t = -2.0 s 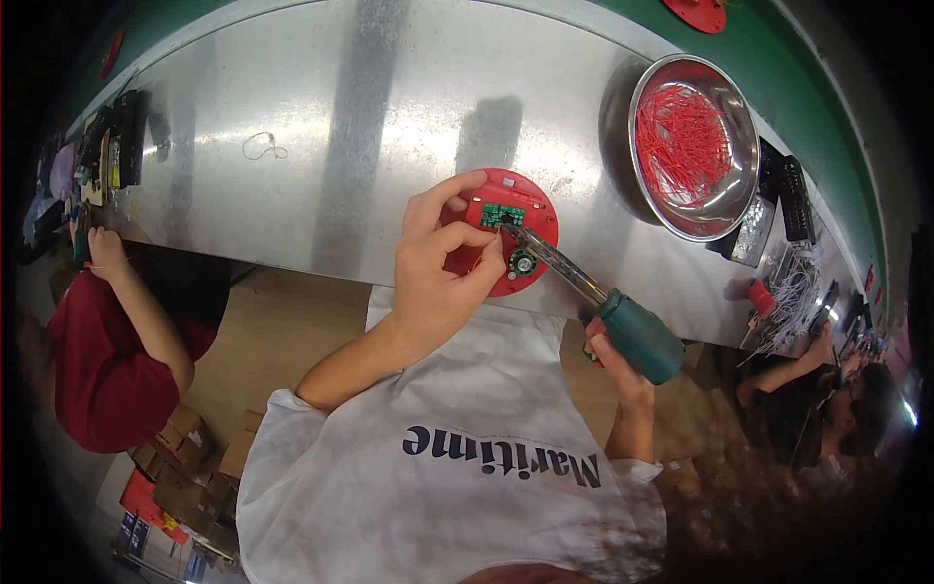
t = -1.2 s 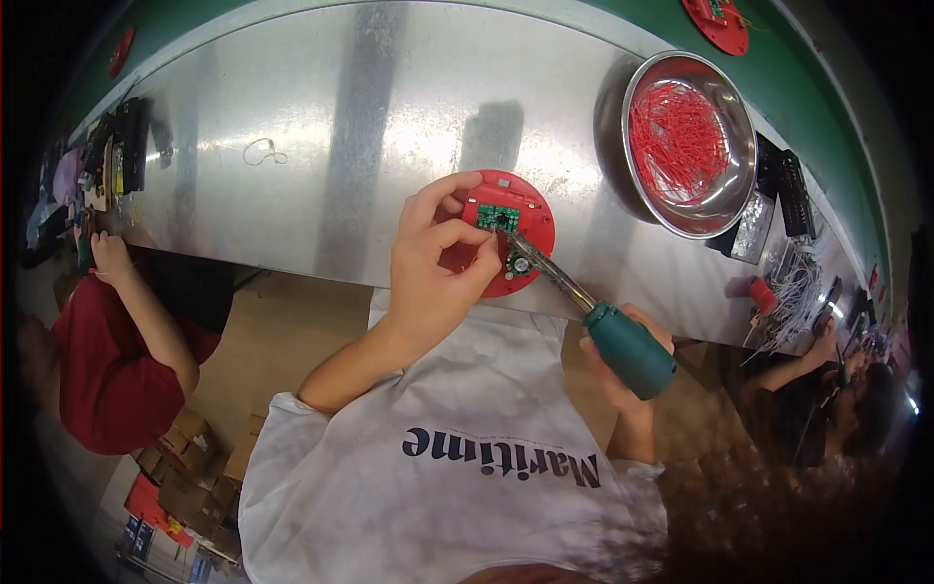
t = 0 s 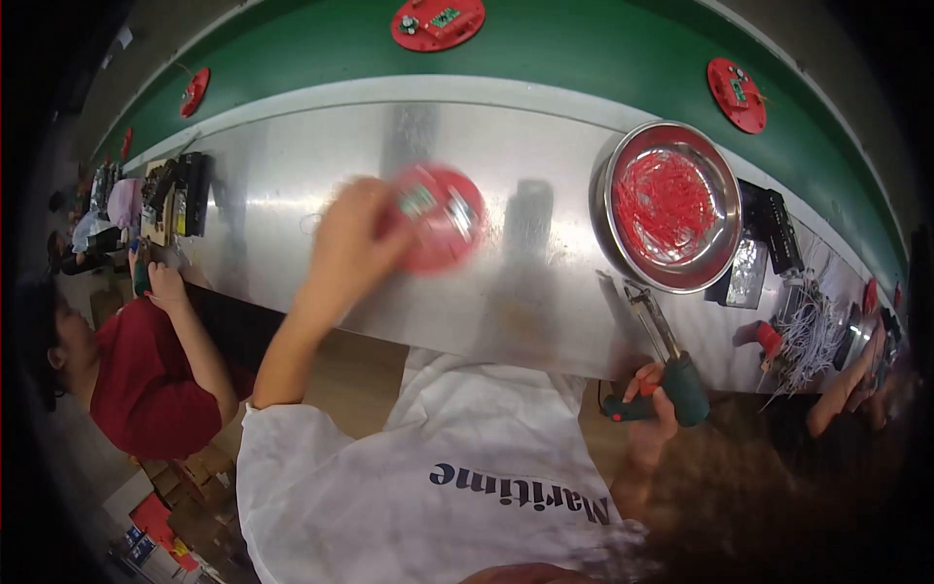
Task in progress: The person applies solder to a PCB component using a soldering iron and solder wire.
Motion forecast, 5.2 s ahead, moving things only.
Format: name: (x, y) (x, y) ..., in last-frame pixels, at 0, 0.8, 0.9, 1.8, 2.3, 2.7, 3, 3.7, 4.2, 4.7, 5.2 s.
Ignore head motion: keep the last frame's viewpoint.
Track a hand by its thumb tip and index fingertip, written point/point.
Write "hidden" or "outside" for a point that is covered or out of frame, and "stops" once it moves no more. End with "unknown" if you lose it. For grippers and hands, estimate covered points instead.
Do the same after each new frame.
green soldering gun: (680, 383) (683, 387) (684, 386) (690, 382) (681, 375) (618, 334) (605, 326) (604, 334) (579, 325) (580, 317) (587, 310)
red disc with circuit board: (430, 218) (387, 17) stops
red disc with circuit board: (438, 20) (480, 28) (505, 135) (505, 284) stops
short thin red wire: hidden hidden hidden hidden hidden (538, 370) (531, 360) (517, 362) (517, 342) (512, 348) (516, 350)
left hand: (407, 231)/(399, 181) (466, 45)/outside (504, 146)/(467, 100) (627, 224)/(624, 217) (592, 341)/(598, 326) (525, 379)/(525, 374) (515, 373)/(519, 369) (483, 346)/(486, 326) (502, 350)/(509, 337) (511, 360)/(518, 347) (515, 357)/(518, 349)
right hand: (658, 394)/(649, 376) (661, 394)/(652, 375) (663, 393)/(654, 375) (672, 388)/(660, 372) (659, 378)/(649, 365) (558, 366)/(574, 332) (542, 356)/(561, 327) (544, 360)/(563, 329) (526, 349)/(545, 316) (526, 339)/(539, 308) (531, 339)/(546, 310)

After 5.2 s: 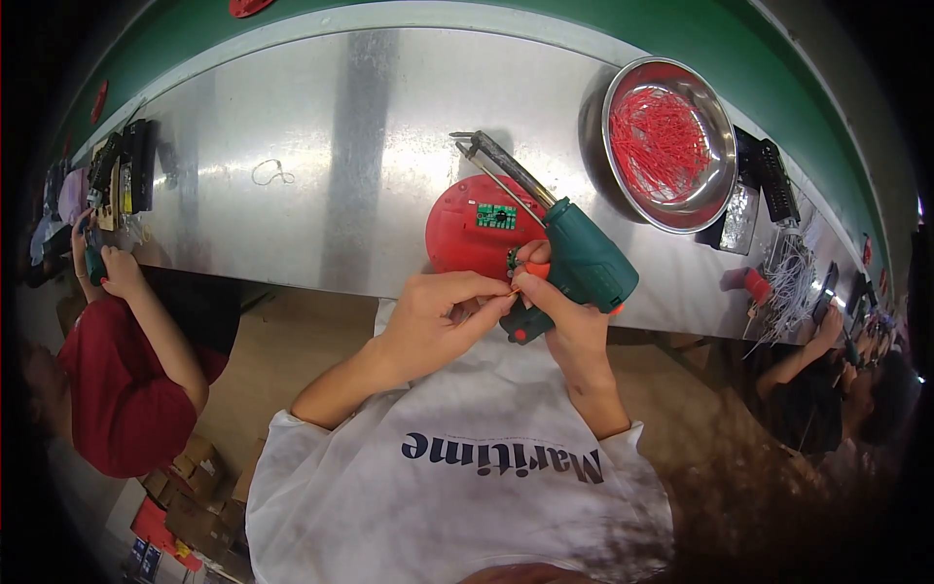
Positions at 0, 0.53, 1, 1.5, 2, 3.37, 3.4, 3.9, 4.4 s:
green soldering gun: (582, 250) (586, 255) (596, 256) (639, 308) (632, 320) (673, 325) (675, 326) stops
red disc with circuit board: (486, 235) (486, 235) (486, 235) (490, 233) (492, 231) hidden hidden (506, 225) (493, 170)
short thin red wire: (505, 295) (504, 295) (504, 292) (484, 242) (487, 242) hidden hidden (482, 241) hidden
left hand: (505, 303)/(507, 295) (501, 303)/(507, 291) (502, 295)/(510, 280) (490, 249)/(490, 241) (492, 245)/(491, 242) unknown
right hand: (522, 282)/(536, 250) (522, 287)/(537, 256) (524, 280)/(545, 255) (588, 319)/(593, 293) (588, 337)/(593, 316) (632, 339)/(634, 318) (640, 342)/(637, 320) (657, 344)/(649, 323) (659, 337)/(650, 320)

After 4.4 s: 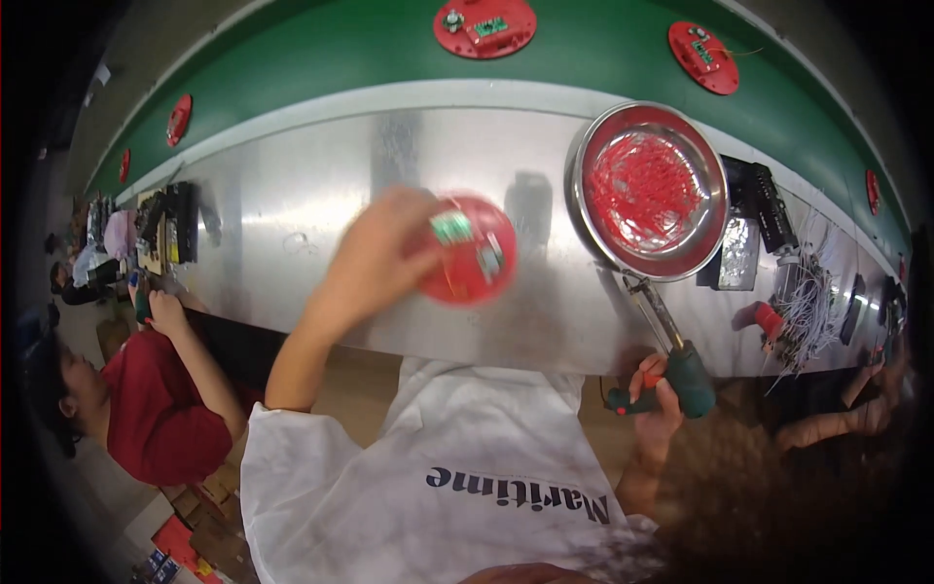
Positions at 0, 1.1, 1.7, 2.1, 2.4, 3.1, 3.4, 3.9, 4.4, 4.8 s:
green soldering gun: (686, 374) (690, 376) (691, 376) (694, 376) (686, 367) (636, 309) (637, 320) (567, 315) (576, 313) (576, 307)
red disc with circuit board: (460, 248) outside stops
red disc with circuit board: (485, 25) (492, 256) (491, 289) stops
short thin red wire: hidden hidden hidden hidden (610, 279) (545, 335) (525, 334) (497, 333) (501, 343) (503, 343)
left hand: (436, 248)/(439, 200) (516, 252)/(475, 214) (620, 178)/(620, 166) (615, 182)/(612, 171) (596, 282)/(597, 269) (520, 336)/(525, 325) (461, 337)/(478, 315) (482, 346)/(491, 337) (499, 353)/(505, 338) (499, 350)/(505, 342)
right hand: (662, 385)/(655, 368) (668, 379)/(659, 364) (670, 380)/(660, 364) (670, 381)/(661, 364) (655, 370)/(649, 356) (566, 325)/(592, 297) (570, 335)/(596, 309) (508, 341)/(524, 313) (516, 336)/(530, 312) (520, 333)/(531, 310)

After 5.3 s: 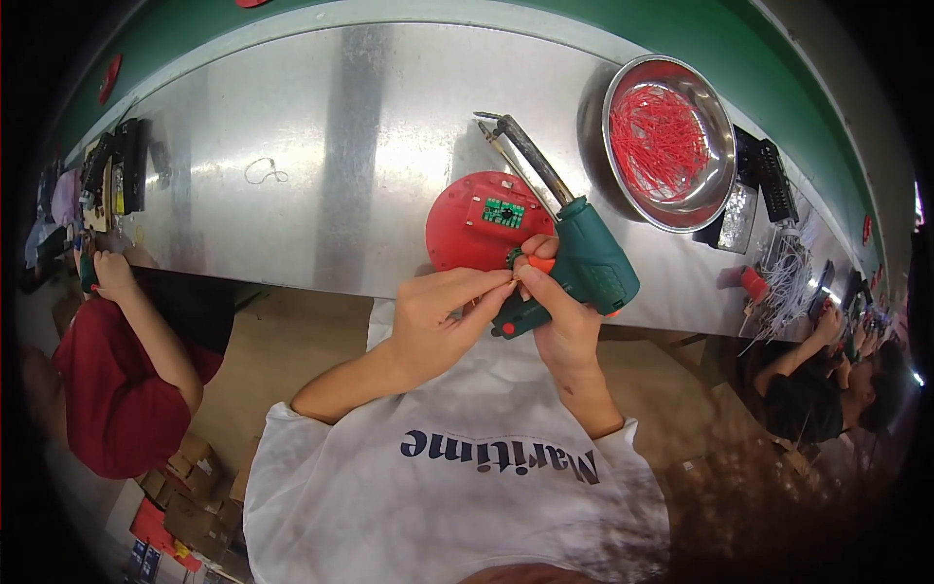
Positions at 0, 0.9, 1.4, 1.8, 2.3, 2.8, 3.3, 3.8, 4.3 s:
green soldering gun: (590, 250) (622, 324) (621, 326) (618, 332) (656, 330) (668, 330) (666, 330) (669, 327) (680, 329)
red disc with circuit board: (489, 234) (495, 232) (495, 231) (495, 233) (497, 231) (501, 231) (477, 204) outside outside
red disc with circuit board: (252, 1) (252, 1) (252, 1) (252, 1) (252, 1) (252, 1) (252, 1) outside (523, 105)
short thin red wire: (506, 286) (452, 255) (452, 252) (453, 251) (452, 250) (449, 252) hidden hidden hidden
left hand: (502, 291)/(510, 275) (491, 240)/(489, 238) (490, 239)/(488, 237) (491, 238)/(487, 236) (490, 238)/(486, 235) (485, 240)/(481, 237) (439, 206)/(447, 154) outside (543, 103)/(492, 34)
right hand: (526, 273)/(541, 249) (581, 338)/(587, 321) (580, 335)/(591, 321) (583, 333)/(591, 316) (625, 344)/(618, 324) (642, 344)/(632, 323) (641, 338)/(632, 320) (643, 335)/(634, 318) (663, 338)/(651, 318)

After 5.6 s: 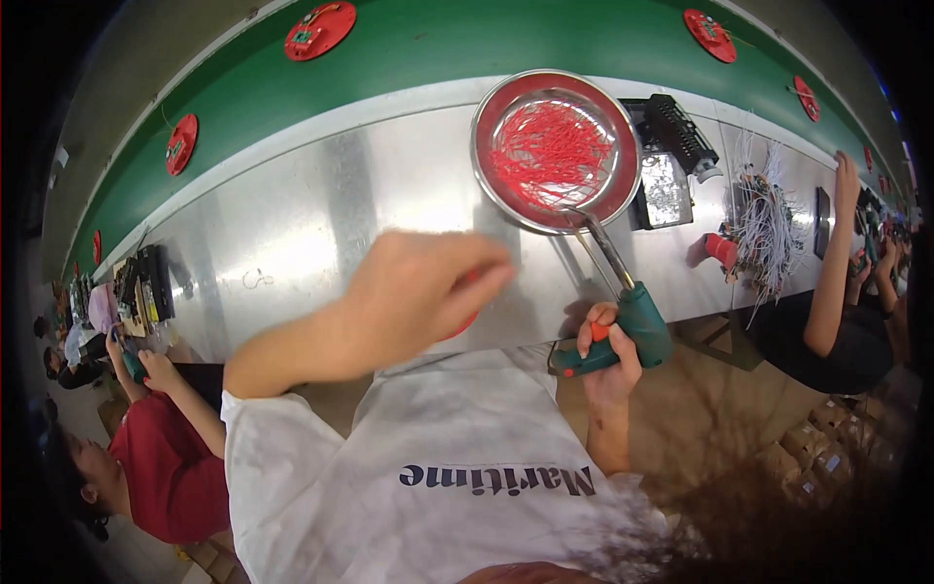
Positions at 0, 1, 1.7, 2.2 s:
green soldering gun: (641, 320) (545, 291) (511, 288) (517, 277)
short thin red wire: (518, 267) (478, 340) (447, 338) (457, 326)
left hand: (505, 277)/(495, 261) (425, 314)/(426, 303) (453, 347)/(456, 333) (455, 335)/(456, 322)
right hand: (619, 331)/(605, 319) (489, 332)/(503, 298) (461, 322)/(469, 286) (469, 312)/(477, 289)

